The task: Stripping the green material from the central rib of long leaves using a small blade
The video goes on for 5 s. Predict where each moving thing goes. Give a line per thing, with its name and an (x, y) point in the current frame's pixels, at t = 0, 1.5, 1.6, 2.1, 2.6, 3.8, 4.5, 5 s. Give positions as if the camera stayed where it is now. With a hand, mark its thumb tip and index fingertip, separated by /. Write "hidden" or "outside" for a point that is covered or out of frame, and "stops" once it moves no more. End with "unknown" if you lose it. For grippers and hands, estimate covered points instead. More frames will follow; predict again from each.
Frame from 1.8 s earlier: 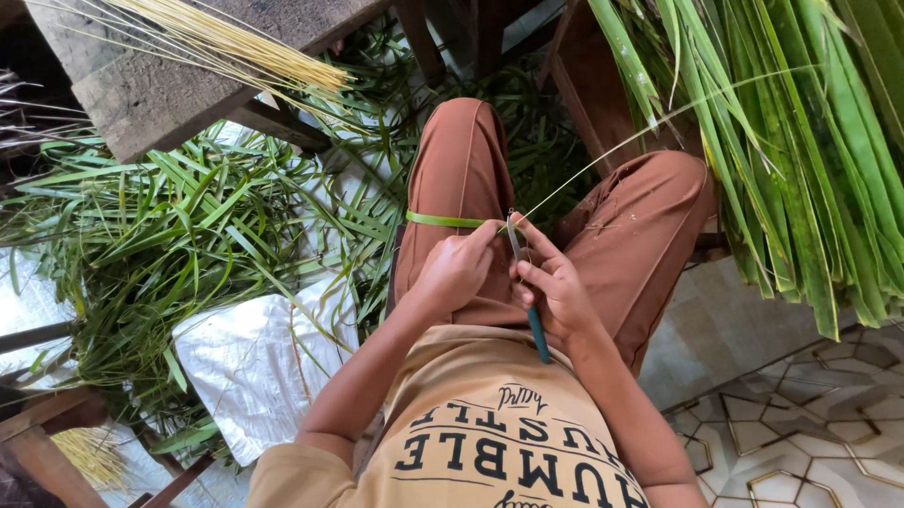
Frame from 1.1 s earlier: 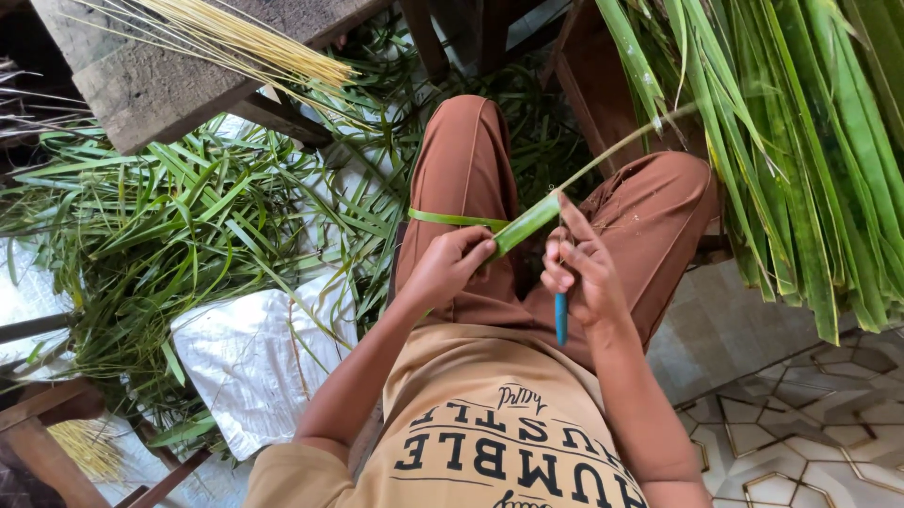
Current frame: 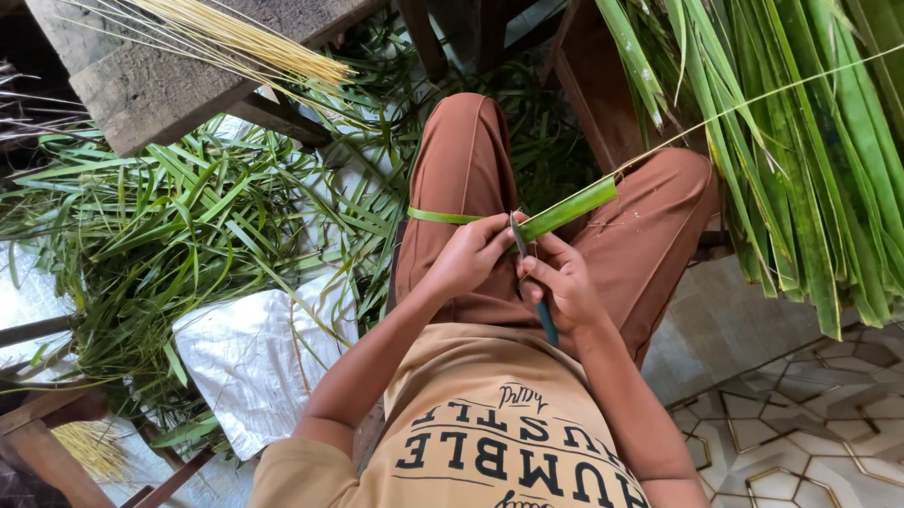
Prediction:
small knife with blue handle: (533, 279) (570, 254) (582, 245) (570, 253) (577, 252) (605, 241) (605, 239) (597, 244)
long green palm leaf with thin rib: (590, 189) (574, 179) (572, 187) (563, 185) (563, 193) (556, 205) stops
left hand: (519, 231)/(516, 244) (517, 243)/(536, 216) (511, 245)/(530, 220) (504, 234)/(517, 213) (503, 242)/(519, 232) (485, 254)/(502, 252) (489, 253)/(494, 245) (487, 253)/(494, 258)
right hand: (523, 260)/(521, 221) (565, 228)/(567, 189) (578, 217)/(580, 176) (561, 228)/(570, 179) (570, 223)/(568, 182) (605, 212)/(607, 167) (607, 207)/(608, 164) (598, 214)/(597, 171)

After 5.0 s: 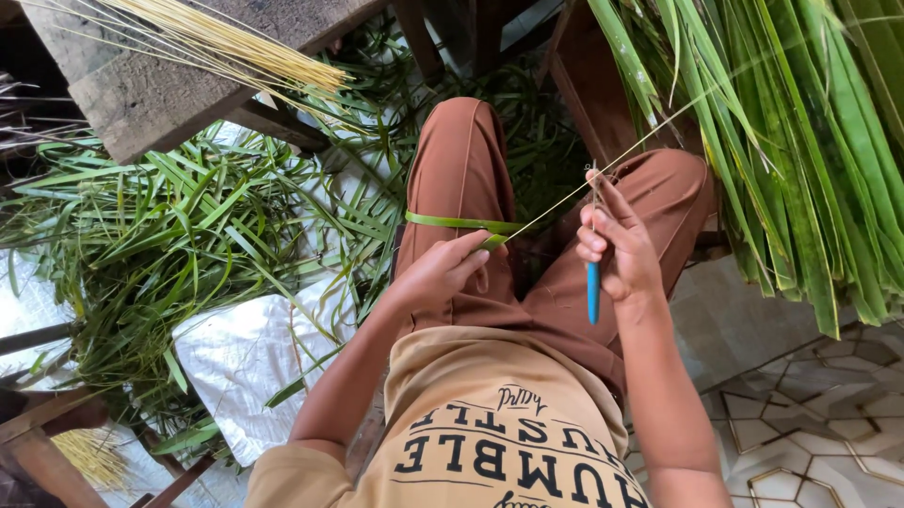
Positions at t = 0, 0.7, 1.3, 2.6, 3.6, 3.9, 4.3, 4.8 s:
small knife with blue handle: (595, 246) (555, 270) (567, 261) (539, 284) (566, 261) (581, 244) (551, 273) (576, 259)
long green palm leaf with thin rib: (554, 207) (555, 196) (550, 196) (588, 201) (565, 195) (559, 197) (560, 196) (564, 206)
left hand: (485, 255)/(492, 260) (500, 248)/(510, 232) (494, 248)/(500, 247) (512, 237)/(517, 253) (516, 261)/(527, 232) (497, 261)/(511, 233) (513, 246)/(523, 234) (505, 255)/(517, 263)
right hand: (594, 215)/(593, 173) (544, 243)/(550, 198) (567, 241)/(569, 195) (528, 269)/(525, 246) (563, 233)/(567, 195) (579, 213)/(584, 176) (536, 254)/(543, 209) (569, 238)/(568, 198)

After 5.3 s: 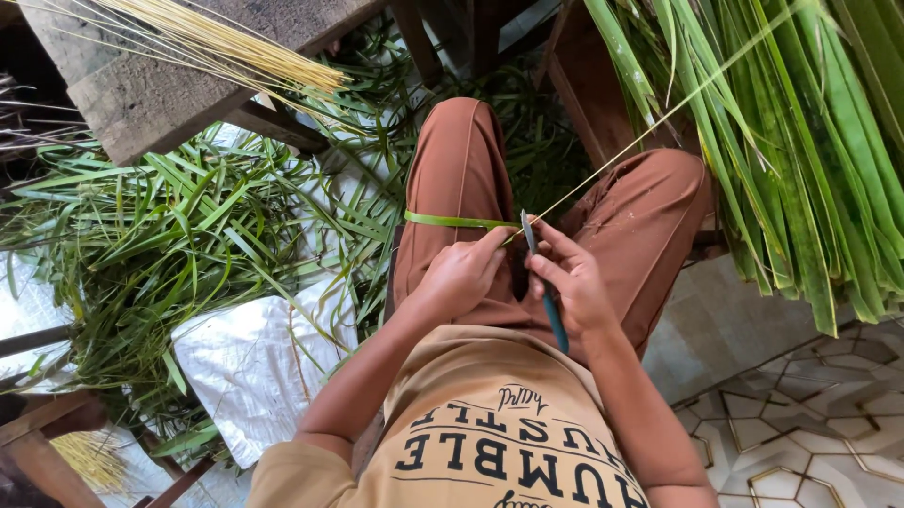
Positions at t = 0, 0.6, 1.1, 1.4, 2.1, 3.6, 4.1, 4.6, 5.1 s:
small knife with blue handle: (544, 282) (590, 244) (540, 284) (569, 264) (535, 285) (536, 284) (530, 283) (533, 286) (542, 275)
long green palm leaf with thin rib: (561, 200) (554, 207) (555, 201) (553, 205) (553, 199) (556, 196) (583, 191) (576, 203) (563, 188)
left hand: (500, 256)/(513, 237) (487, 263)/(499, 247) (492, 255)/(512, 238) (481, 264)/(500, 266) (485, 257)/(499, 263) (510, 244)/(510, 232) (514, 239)/(517, 236) (505, 240)/(508, 253) (513, 254)/(521, 228)
right hand: (531, 259)/(533, 218) (588, 216)/(594, 173) (527, 267)/(524, 229) (558, 240)/(554, 200) (524, 268)/(522, 228) (529, 260)/(527, 228) (516, 263)/(514, 237) (519, 269)/(517, 239) (527, 249)/(528, 215)

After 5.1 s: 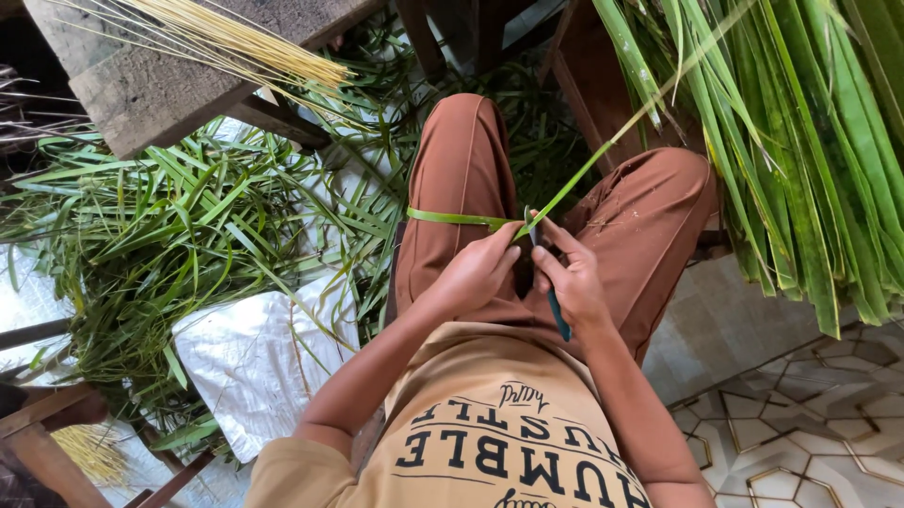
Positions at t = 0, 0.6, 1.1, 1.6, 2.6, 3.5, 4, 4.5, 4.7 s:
small knife with blue handle: (547, 274) (568, 236) (598, 226) (548, 273) (543, 275) (567, 274) (544, 285) (560, 277) (537, 290)
long green palm leaf with thin rib: (569, 186) (558, 173) (556, 178) (559, 188) (556, 194) (558, 207) (561, 202) (554, 196) (567, 196)
left hand: (518, 252)/(526, 226) (491, 255)/(504, 228) (496, 244)/(501, 227) (503, 240)/(522, 228) (493, 255)/(498, 241) (495, 267)/(507, 271) (512, 254)/(514, 243) (502, 248)/(504, 244) (525, 245)/(523, 239)
right hand: (532, 248)/(534, 213) (559, 203)/(563, 167) (595, 193)/(604, 154) (535, 250)/(534, 212) (530, 252)/(527, 213) (557, 247)/(549, 208) (533, 259)/(533, 219) (555, 252)/(558, 207) (526, 266)/(526, 227)

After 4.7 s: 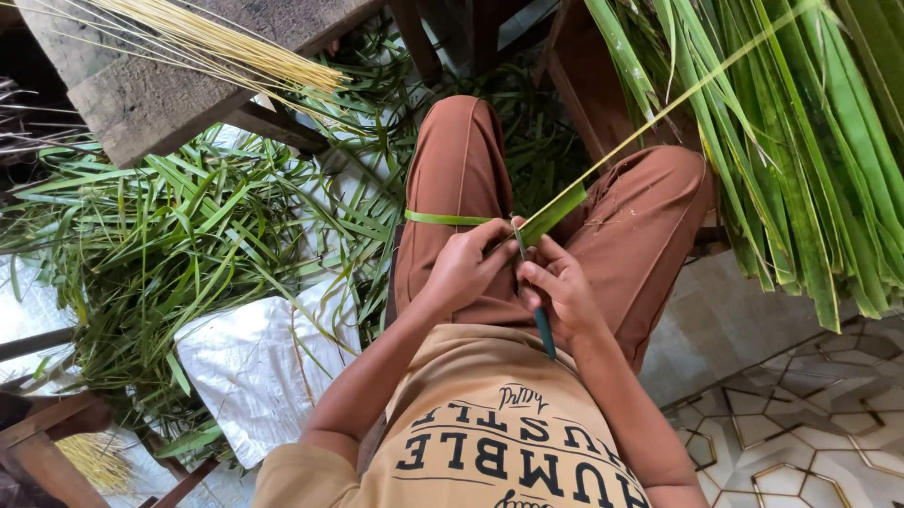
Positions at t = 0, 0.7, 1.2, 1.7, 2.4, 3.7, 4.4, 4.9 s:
small knife with blue handle: (534, 289) (539, 282) (547, 282) (564, 249) (545, 261) (538, 278) (538, 288) (590, 250)
long green palm leaf with thin rib: (562, 195) (579, 202) (570, 189) (559, 181) (551, 177) (550, 188) (551, 192) (549, 201)
left hand: (520, 245)/(518, 238) (516, 242)/(511, 257) (534, 275)/(531, 233) (502, 259)/(520, 234) (500, 240)/(514, 222) (487, 258)/(498, 231) (496, 249)/(515, 231) (482, 266)/(502, 254)
right hand: (523, 266)/(522, 226) (526, 265)/(523, 251) (535, 258)/(532, 228) (554, 221)/(557, 188) (532, 235)/(538, 192) (526, 252)/(519, 213) (526, 266)/(522, 222) (586, 219)/(582, 173)

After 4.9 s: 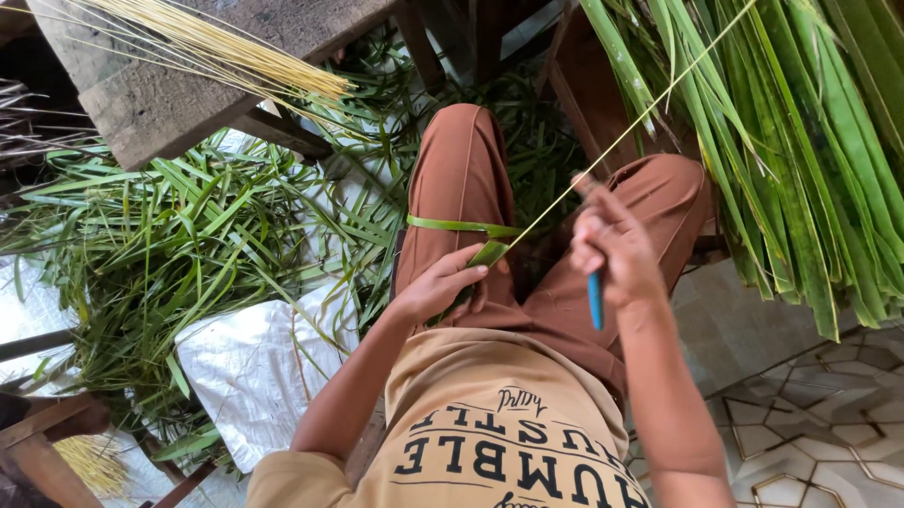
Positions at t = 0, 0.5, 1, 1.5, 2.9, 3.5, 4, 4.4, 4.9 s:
small knife with blue handle: (590, 255) (552, 280) (562, 265) (545, 280) (553, 263) (551, 269) (585, 247) (554, 278) (561, 274)
long green palm leaf with thin rib: (551, 207) (555, 204) (560, 205) (571, 202) (567, 187) (572, 182) (571, 194) (568, 182) (566, 191)
left hand: (484, 270)/(503, 259) (513, 264)/(514, 240) (516, 256)/(524, 244) (530, 251)/(530, 251) (524, 237)/(530, 241) (519, 231)/(532, 235) (533, 264)/(529, 242) (530, 253)/(530, 236) (520, 257)/(527, 243)
right hand: (587, 225)/(583, 180) (540, 253)/(536, 214) (552, 251)/(551, 198) (534, 264)/(531, 232) (540, 238)/(534, 216) (536, 249)/(539, 207) (578, 220)/(579, 179) (538, 257)/(539, 218) (541, 255)/(542, 206)

